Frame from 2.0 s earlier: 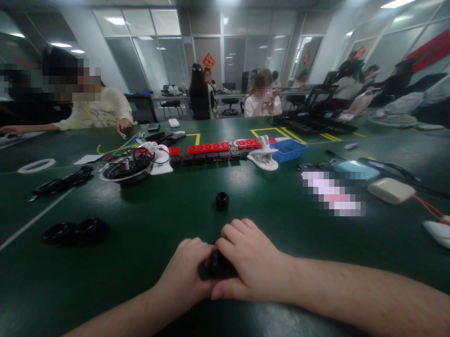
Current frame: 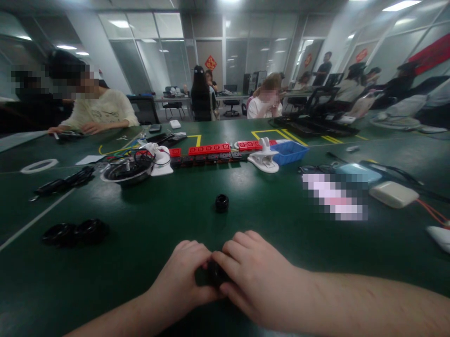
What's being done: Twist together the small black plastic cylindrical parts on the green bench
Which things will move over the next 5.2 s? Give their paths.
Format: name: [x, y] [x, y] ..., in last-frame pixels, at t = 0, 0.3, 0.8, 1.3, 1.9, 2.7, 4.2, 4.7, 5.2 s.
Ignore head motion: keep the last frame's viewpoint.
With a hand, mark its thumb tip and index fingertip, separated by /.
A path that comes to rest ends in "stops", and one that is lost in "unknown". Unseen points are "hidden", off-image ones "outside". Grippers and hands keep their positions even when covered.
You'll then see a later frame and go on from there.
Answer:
black plastic cylindrical part: [215, 271] [217, 271] [218, 265] [217, 261] stops
left hand: [220, 287]/[209, 274] [221, 289]/[217, 271] [221, 281]/[218, 261] [218, 276]/[216, 261] [218, 274]/[216, 260] [217, 273]/[217, 257] [221, 276]/[215, 260] [218, 274]/[212, 262] [215, 274]/[215, 261]
right hand: [222, 289]/[219, 270] [222, 289]/[218, 265] [221, 279]/[218, 257] [222, 275]/[217, 254] [220, 272]/[216, 252] [215, 293]/[211, 281] [209, 281]/[222, 248] [210, 282]/[212, 255] [219, 275]/[209, 258]

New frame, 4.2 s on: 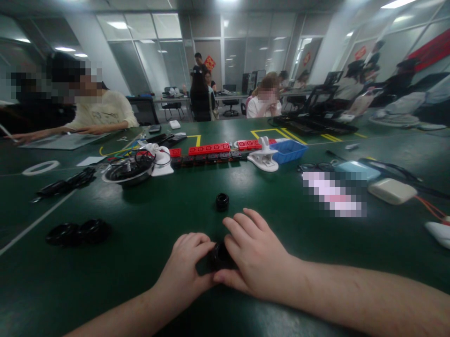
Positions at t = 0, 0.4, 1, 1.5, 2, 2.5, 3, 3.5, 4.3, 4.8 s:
right hand: [211, 277]/[224, 245] [212, 278]/[214, 252] [221, 271]/[211, 254] [222, 271]/[211, 254] [221, 272]/[215, 250] [219, 272]/[211, 258] [224, 283]/[217, 282] [234, 283]/[239, 282] [216, 285]/[232, 248] [211, 289]/[223, 251]

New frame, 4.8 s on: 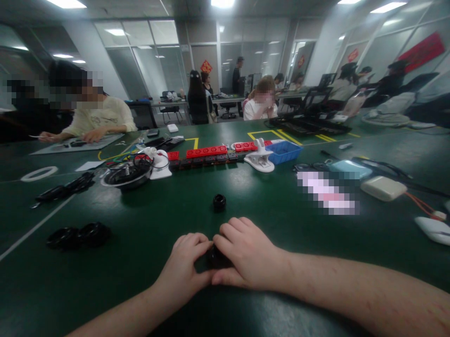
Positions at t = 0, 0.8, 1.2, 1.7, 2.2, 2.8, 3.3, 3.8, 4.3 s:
right hand: [207, 285]/[220, 249] [222, 268]/[211, 249] [221, 268]/[212, 250] [221, 267]/[211, 250] [221, 269]/[211, 250] [221, 269]/[209, 252] [223, 270]/[210, 254] [220, 273]/[206, 259] [217, 298]/[231, 292]

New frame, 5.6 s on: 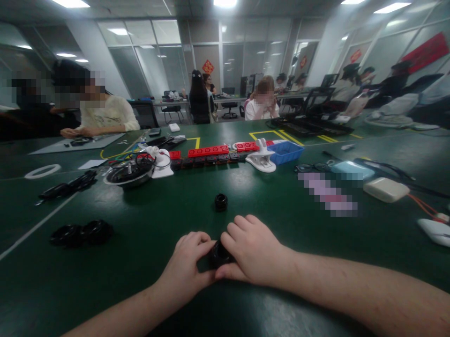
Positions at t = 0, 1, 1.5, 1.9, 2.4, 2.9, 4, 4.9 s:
left hand: [222, 270]/[218, 256] [223, 272]/[219, 254] [223, 271]/[221, 253] [218, 268]/[218, 257] [216, 268]/[217, 258] [217, 269]/[217, 258] [213, 268]/[215, 260] [218, 268]/[216, 260]
right hand: [211, 277]/[229, 247] [234, 251]/[230, 214] unknown

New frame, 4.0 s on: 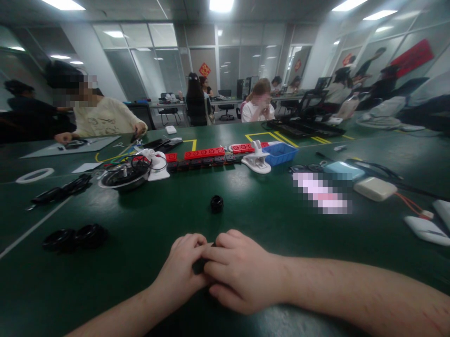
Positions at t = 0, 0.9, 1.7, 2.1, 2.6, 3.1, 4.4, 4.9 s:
left hand: [209, 269]/[211, 261] [213, 268]/[212, 261] [218, 272]/[212, 263] [219, 271]/[213, 262] [217, 272]/[213, 261] [214, 270]/[211, 257] [219, 277]/[216, 258] [218, 277]/[216, 259]
right hand: [212, 293]/[214, 279] [216, 269]/[229, 270] [210, 285]/[227, 247] [202, 298]/[216, 250] [201, 308]/[207, 255] [213, 273]/[201, 251] [211, 275]/[204, 252] [211, 275]/[204, 252]

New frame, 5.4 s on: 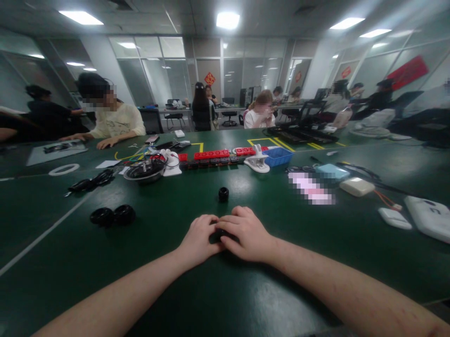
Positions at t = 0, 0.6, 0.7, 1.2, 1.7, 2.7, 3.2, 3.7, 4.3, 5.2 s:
right hand: [223, 239]/[216, 230] [218, 256]/[228, 253] [220, 253]/[230, 251] [228, 224]/[237, 234] [225, 228]/[236, 224] [216, 247]/[219, 222] [222, 238]/[218, 227] [225, 235]/[217, 221] [225, 236]/[220, 225] [220, 261]/[221, 252]

